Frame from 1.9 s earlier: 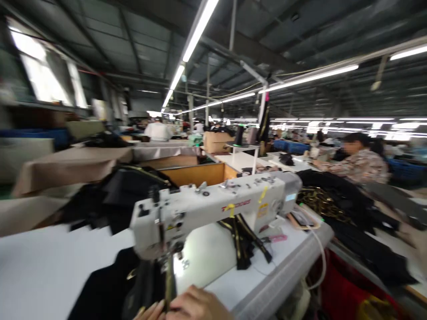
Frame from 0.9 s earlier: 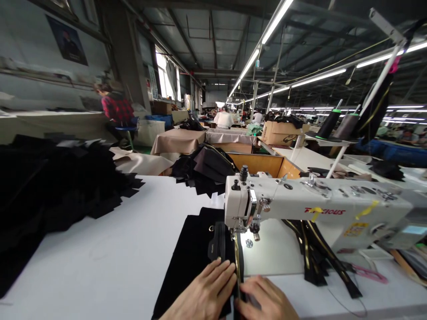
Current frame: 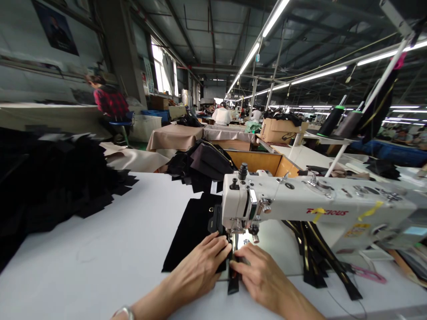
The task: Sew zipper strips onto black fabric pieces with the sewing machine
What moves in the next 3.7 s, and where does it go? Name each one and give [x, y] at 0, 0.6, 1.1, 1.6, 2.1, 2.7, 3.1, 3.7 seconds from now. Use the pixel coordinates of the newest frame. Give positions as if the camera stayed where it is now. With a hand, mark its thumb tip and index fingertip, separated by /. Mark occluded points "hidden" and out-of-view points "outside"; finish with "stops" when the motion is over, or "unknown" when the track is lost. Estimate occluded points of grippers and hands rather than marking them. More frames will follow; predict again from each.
black fabric panel with metal ring: [197, 233] [198, 229] [198, 228] [201, 216] [201, 215] [201, 216] [201, 215] [190, 238]
black and gold zipper strip: [234, 247] [234, 243] [235, 242] [233, 237] [232, 238] [232, 239] [231, 238] [229, 244]
left hand: [216, 272]/[234, 252] [220, 263]/[232, 257] [222, 257]/[231, 259] [221, 250]/[233, 247] [220, 252]/[233, 247] [220, 250]/[232, 248] [223, 251]/[232, 249] [219, 256]/[224, 240]
right hand: [244, 270]/[230, 271] [246, 269]/[230, 266] [246, 270]/[231, 270] [246, 264]/[228, 248] [246, 264]/[229, 250] [245, 263]/[230, 251] [245, 262]/[231, 248] [241, 270]/[227, 269]

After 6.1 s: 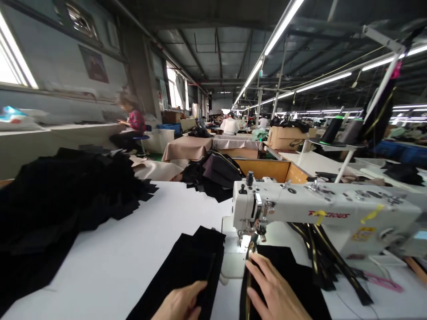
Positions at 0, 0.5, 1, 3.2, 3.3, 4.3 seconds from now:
black fabric panel with metal ring: [287, 280] [288, 293] [288, 293] [290, 288] [291, 288] [281, 269]
black and gold zipper strip: [249, 276] [249, 267] [249, 282] [250, 277] [249, 279] [246, 272]
black fabric panel with strap: hidden [198, 284] [193, 286] hidden hidden [210, 266]
right hand: [254, 286]/[243, 263] [236, 315]/[226, 281] outside/[214, 315] [255, 274]/[246, 257] [255, 278]/[246, 258] [256, 279]/[243, 254]

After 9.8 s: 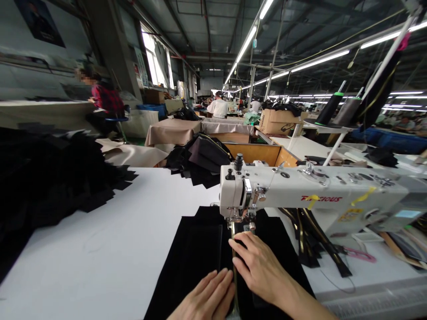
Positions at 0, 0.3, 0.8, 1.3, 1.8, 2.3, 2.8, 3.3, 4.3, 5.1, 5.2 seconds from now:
black fabric panel with metal ring: [274, 255] [272, 251] [273, 253] [270, 243] [266, 236] [265, 235] [264, 228] [265, 228] [264, 225] stops
black and gold zipper strip: [235, 262] [234, 253] [234, 252] [233, 243] [233, 236] [231, 235] [231, 230] stops
black fabric panel with strap: [197, 260] [196, 253] [195, 252] [197, 241] [199, 229] [199, 228] [199, 223] [200, 222] [200, 220] stops
left hand: [220, 310]/[237, 287] [202, 308]/[237, 272] [197, 316]/[236, 272] [202, 291]/[235, 256] [206, 270]/[235, 242] [210, 263]/[235, 237] [216, 251]/[230, 247] [223, 249]/[232, 253] [219, 242]/[232, 241] [226, 246]/[233, 248] [227, 246]/[233, 248]
right hand: [238, 258]/[228, 246] [237, 249]/[228, 236] [239, 278]/[231, 251] [240, 258]/[231, 238] [238, 249]/[231, 232] [238, 247]/[230, 230] [240, 248]/[231, 244] [241, 246]/[233, 245] [243, 243]/[231, 238] [248, 237]/[238, 240] [248, 239]/[238, 241]

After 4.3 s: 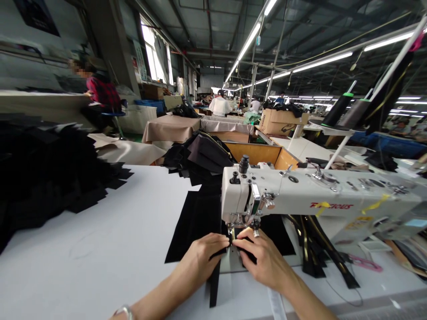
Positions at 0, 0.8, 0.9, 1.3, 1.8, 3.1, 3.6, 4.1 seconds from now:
black fabric panel with metal ring: [267, 231] [268, 230] [268, 230] [269, 230] [269, 227] [267, 222] hidden hidden
black and gold zipper strip: [233, 234] [234, 234] [234, 234] [234, 233] [234, 229] [241, 221] [224, 205] [208, 189]
left hand: [219, 249]/[232, 247] [226, 254]/[234, 255] [227, 254]/[234, 255] [224, 254]/[232, 255] [222, 248]/[232, 249] unknown
right hand: [244, 250]/[232, 244] [250, 244]/[239, 247] [250, 246]/[239, 248] [249, 249]/[237, 251] [248, 247]/[236, 242] [241, 241]/[238, 234] unknown

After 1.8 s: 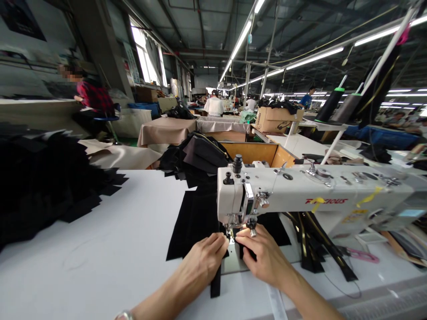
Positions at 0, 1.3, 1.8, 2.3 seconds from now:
black and gold zipper strip: [232, 230] [239, 221] [221, 206] [205, 191]
right hand: [247, 247]/[234, 243] [239, 241]/[237, 234] unknown

